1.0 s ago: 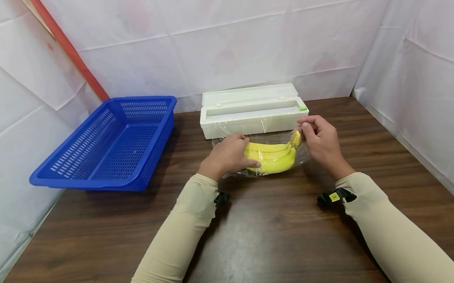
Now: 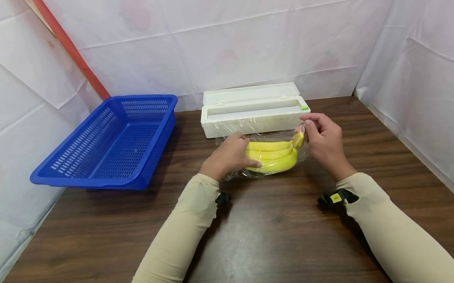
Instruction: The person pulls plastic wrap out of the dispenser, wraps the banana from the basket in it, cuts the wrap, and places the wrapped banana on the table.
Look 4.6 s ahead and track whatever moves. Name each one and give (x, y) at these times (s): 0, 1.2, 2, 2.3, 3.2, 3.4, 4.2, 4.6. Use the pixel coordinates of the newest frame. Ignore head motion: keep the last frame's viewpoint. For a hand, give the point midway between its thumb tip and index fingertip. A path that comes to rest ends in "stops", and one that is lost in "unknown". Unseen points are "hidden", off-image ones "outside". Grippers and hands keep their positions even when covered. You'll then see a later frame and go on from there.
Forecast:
left hand: (250, 156) (245, 151) (241, 156) stops
right hand: (299, 119) (294, 130) (295, 130) (295, 138) (299, 142) (299, 142) (299, 134) (298, 134)

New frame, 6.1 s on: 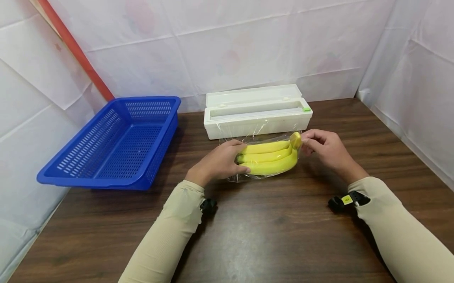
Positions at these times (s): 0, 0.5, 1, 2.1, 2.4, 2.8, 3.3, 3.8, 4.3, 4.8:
left hand: (243, 159) (243, 158) (244, 158) (244, 158) (245, 159) (245, 157) (243, 151) (238, 148) (234, 149) (233, 145)

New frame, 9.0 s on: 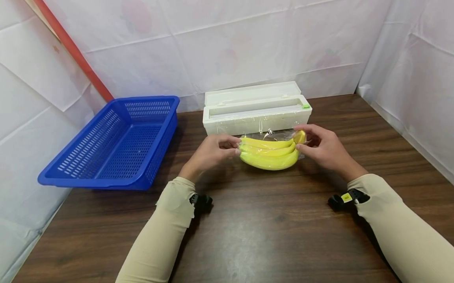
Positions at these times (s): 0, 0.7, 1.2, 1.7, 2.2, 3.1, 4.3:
right hand: (291, 138) (291, 138) (291, 138) (289, 139) (290, 140) (289, 136) (285, 148)

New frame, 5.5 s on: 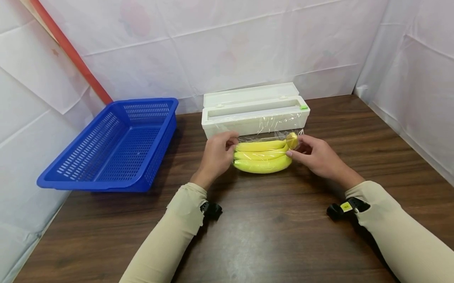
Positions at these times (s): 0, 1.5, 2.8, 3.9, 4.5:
left hand: (230, 140) (232, 144) (230, 148) (228, 155) (230, 160)

